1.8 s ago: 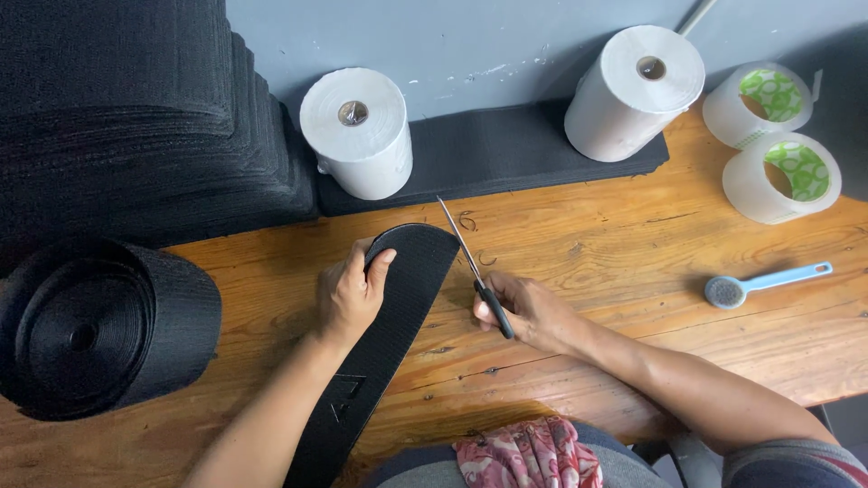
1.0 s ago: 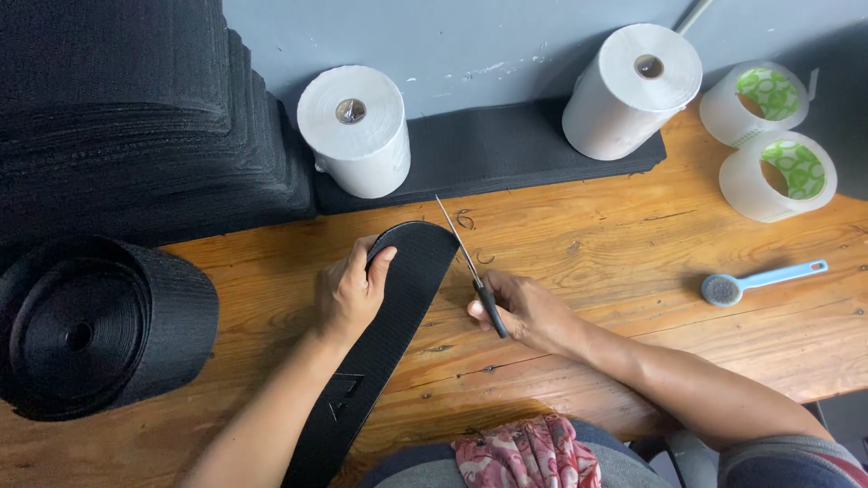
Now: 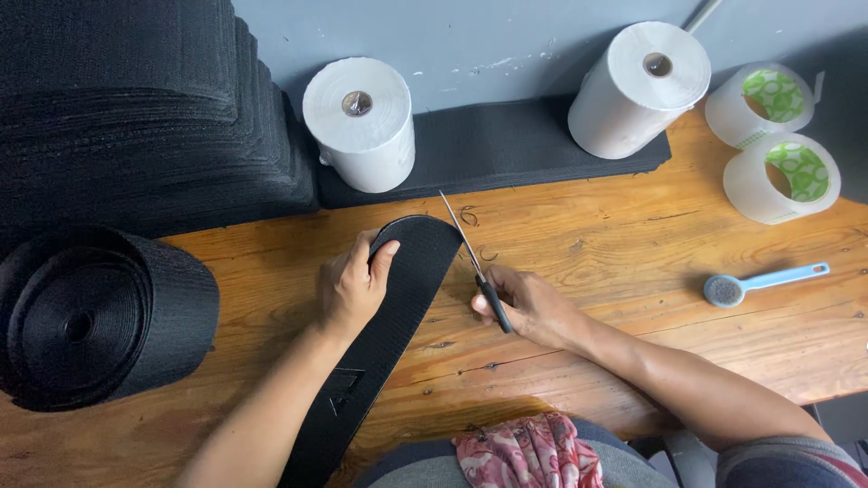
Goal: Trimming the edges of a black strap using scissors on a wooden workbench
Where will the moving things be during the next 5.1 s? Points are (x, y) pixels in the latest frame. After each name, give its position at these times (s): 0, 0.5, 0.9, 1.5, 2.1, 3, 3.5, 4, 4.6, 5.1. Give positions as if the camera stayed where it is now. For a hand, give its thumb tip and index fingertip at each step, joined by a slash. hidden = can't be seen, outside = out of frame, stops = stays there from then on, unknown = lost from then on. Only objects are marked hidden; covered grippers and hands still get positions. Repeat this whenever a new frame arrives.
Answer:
black strap with logo: (349, 385) (347, 383) (349, 384) (349, 383) (349, 384) (349, 385) (344, 388) (349, 401) (368, 417) (371, 411)
black-handled scissors: (479, 270) (478, 271) (479, 272) (479, 269) (479, 270) (494, 245) (534, 232) (560, 240) (629, 282) (629, 282)
left hand: (394, 244)/(384, 243) (395, 244)/(385, 242) (396, 245)/(385, 243) (396, 246)/(385, 244) (393, 246)/(385, 244) (396, 248)/(386, 245) (397, 243)/(381, 240) (421, 261)/(401, 260) (461, 285)/(447, 273) (463, 282)/(449, 267)
right hand: (476, 304)/(489, 308) (473, 305)/(489, 311) (474, 305)/(490, 310) (473, 302)/(493, 304) (476, 305)/(492, 302) (480, 281)/(498, 286) (555, 250)/(564, 224) (585, 262)/(590, 219) (485, 284)/(494, 294) (488, 274)/(499, 289)

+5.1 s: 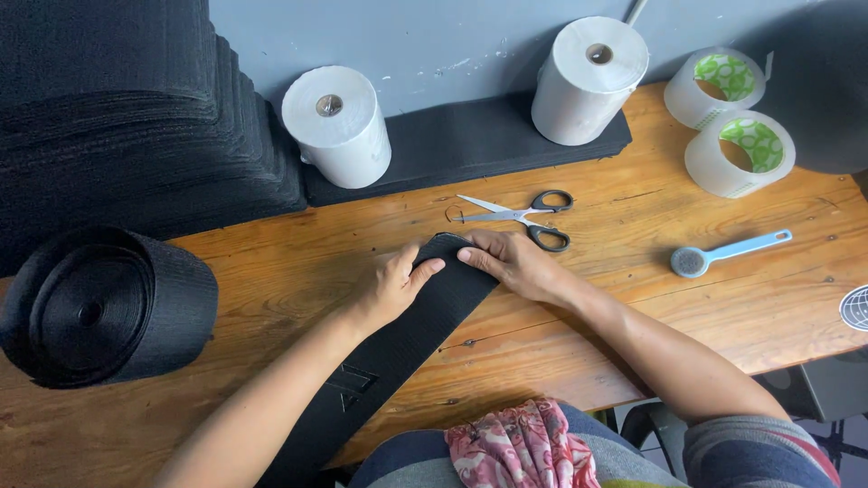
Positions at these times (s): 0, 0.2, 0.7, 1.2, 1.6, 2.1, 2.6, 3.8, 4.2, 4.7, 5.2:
black strap with logo: (355, 384) (356, 382) (371, 359) (365, 354) (402, 282) (412, 194) (436, 230) (409, 254) (396, 257) (410, 235) (413, 237)
left hand: (439, 264)/(427, 252) (442, 261)/(430, 247) (434, 266)/(404, 278) (438, 253)/(414, 268) (452, 175)/(436, 164) (321, 43)/(329, 44) (262, 216)/(302, 203) (236, 270)/(236, 285) (226, 268)/(227, 274) (231, 260)/(231, 269) (236, 263)/(228, 271)
right hand: (459, 253)/(471, 267) (463, 250)/(468, 266) (490, 225)/(496, 241) (484, 227)/(489, 244) (495, 209)/(489, 184) (448, 311)/(444, 298) (559, 227)/(568, 221) (561, 220)/(566, 204) (569, 217)/(571, 194) (588, 197)/(595, 192) (596, 195)/(600, 194)

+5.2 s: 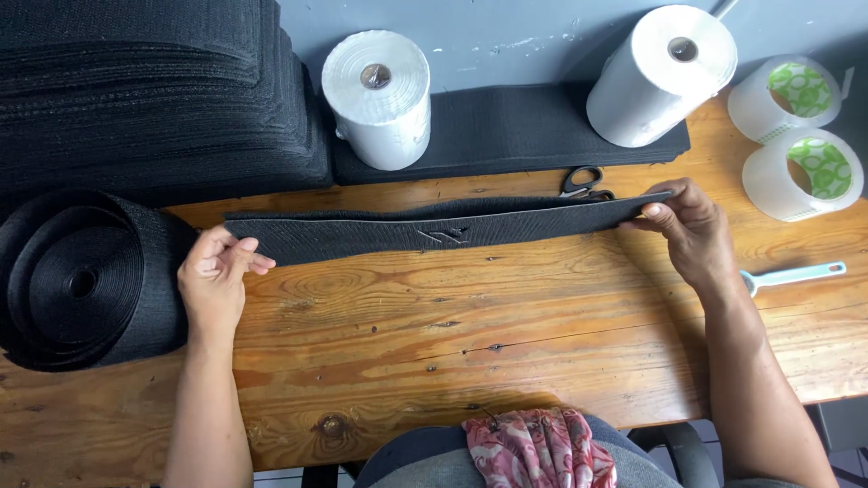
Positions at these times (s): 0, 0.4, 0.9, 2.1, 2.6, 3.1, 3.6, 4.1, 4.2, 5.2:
black strap with logo: (445, 230) (441, 232) (437, 233) (460, 220) (459, 222) (450, 233) (450, 235) (455, 233) (455, 232) (443, 237)
right hand: (648, 205)/(651, 203) (645, 208)/(649, 206) (632, 215)/(642, 215) (653, 193)/(664, 202) (658, 197)/(665, 207) (648, 221)/(659, 226) (648, 224)/(661, 228) (651, 219)/(666, 225) (651, 218)/(663, 223) (636, 216)/(660, 229)

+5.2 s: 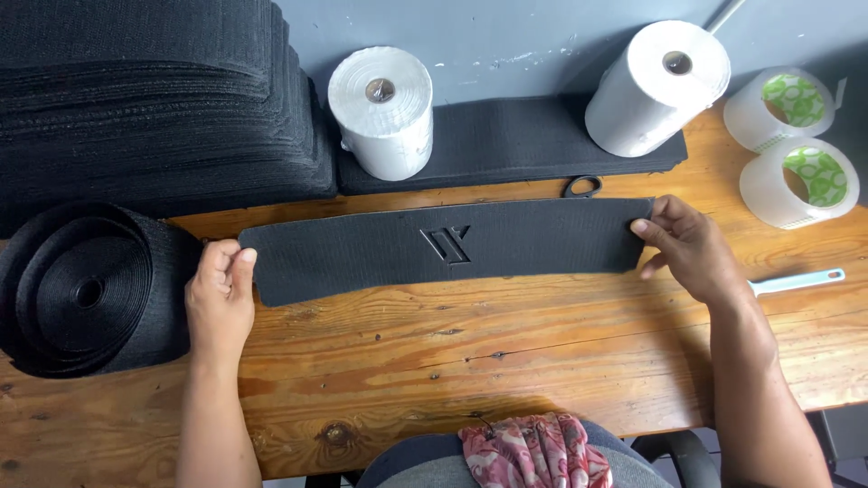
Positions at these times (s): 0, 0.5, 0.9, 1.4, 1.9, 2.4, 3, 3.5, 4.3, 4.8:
black strap with logo: (445, 244) (441, 241) (457, 256) (448, 267) (446, 271) (419, 294) (354, 317) (341, 309) (334, 306) (333, 306)
left hand: (248, 254)/(243, 257) (236, 248)/(237, 247) (263, 280)/(262, 294) (264, 293)/(264, 306) (266, 306)/(265, 319) (337, 269)/(331, 235) (473, 214)/(468, 224) (471, 220)/(468, 225) (466, 219)/(462, 220) (463, 220)/(460, 218)
right hand: (634, 223)/(658, 235) (635, 223)/(639, 222) (642, 225)/(645, 229) (620, 225)/(625, 231) (617, 222)/(619, 214) (582, 233)/(577, 216) (487, 244)/(485, 217) (489, 247)/(490, 220) (499, 262)/(495, 251) (520, 248)/(521, 263)

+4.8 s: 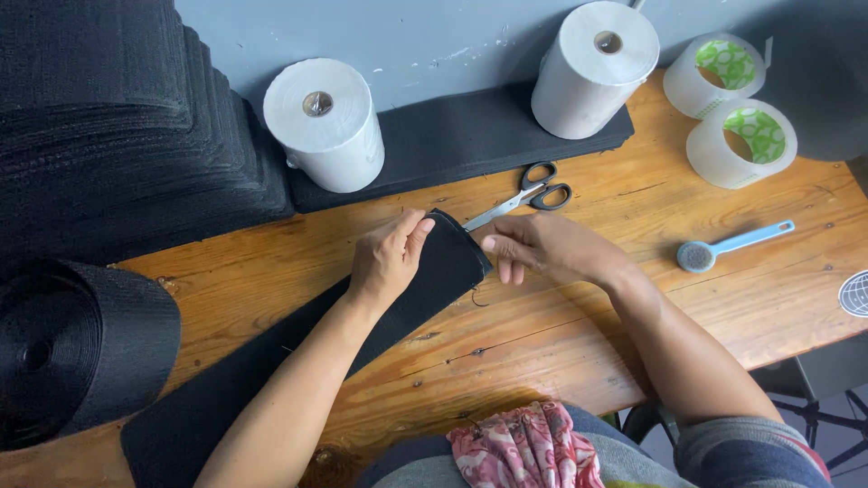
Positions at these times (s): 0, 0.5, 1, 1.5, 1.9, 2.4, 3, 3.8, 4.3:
black strap with logo: (306, 331) (307, 331) (306, 333) (306, 331) (304, 328) (341, 353) (352, 363) stops
left hand: (428, 224)/(425, 222) (430, 223)/(427, 223) (435, 223)/(430, 225) (432, 224)/(427, 224) (430, 216)/(425, 220) (415, 240)/(392, 261) (416, 249)/(394, 263) stops
right hand: (486, 245)/(490, 259) (480, 269)/(497, 280) (482, 268)/(502, 266) (456, 256)/(469, 254) (456, 251)/(466, 252) (465, 240)/(471, 243) (475, 253)/(488, 255) (483, 248)/(482, 245) (478, 249)/(477, 245)

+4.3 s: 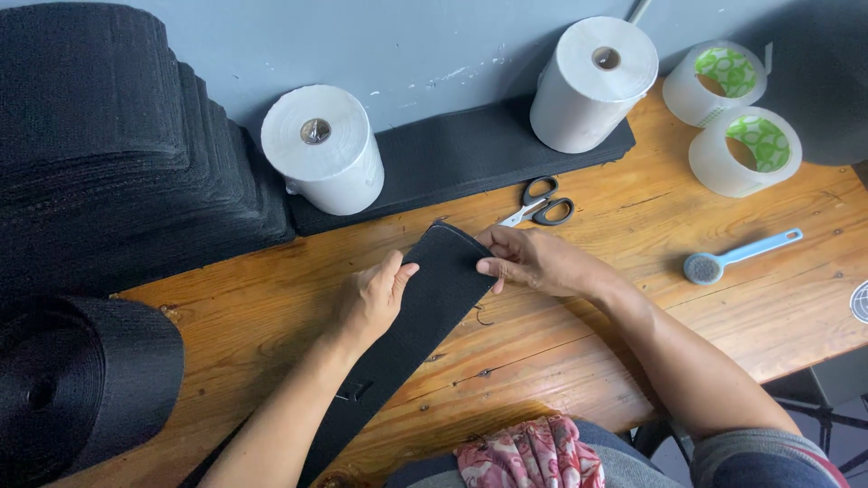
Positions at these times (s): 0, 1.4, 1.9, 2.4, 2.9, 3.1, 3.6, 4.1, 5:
right hand: (479, 269)/(478, 263) (481, 252)/(484, 251) (478, 244)/(481, 242) (475, 243)/(479, 241) (466, 228)/(487, 226) (457, 227)/(470, 227) (465, 238)/(472, 221) (470, 237)/(477, 229) (493, 216)/(498, 218)

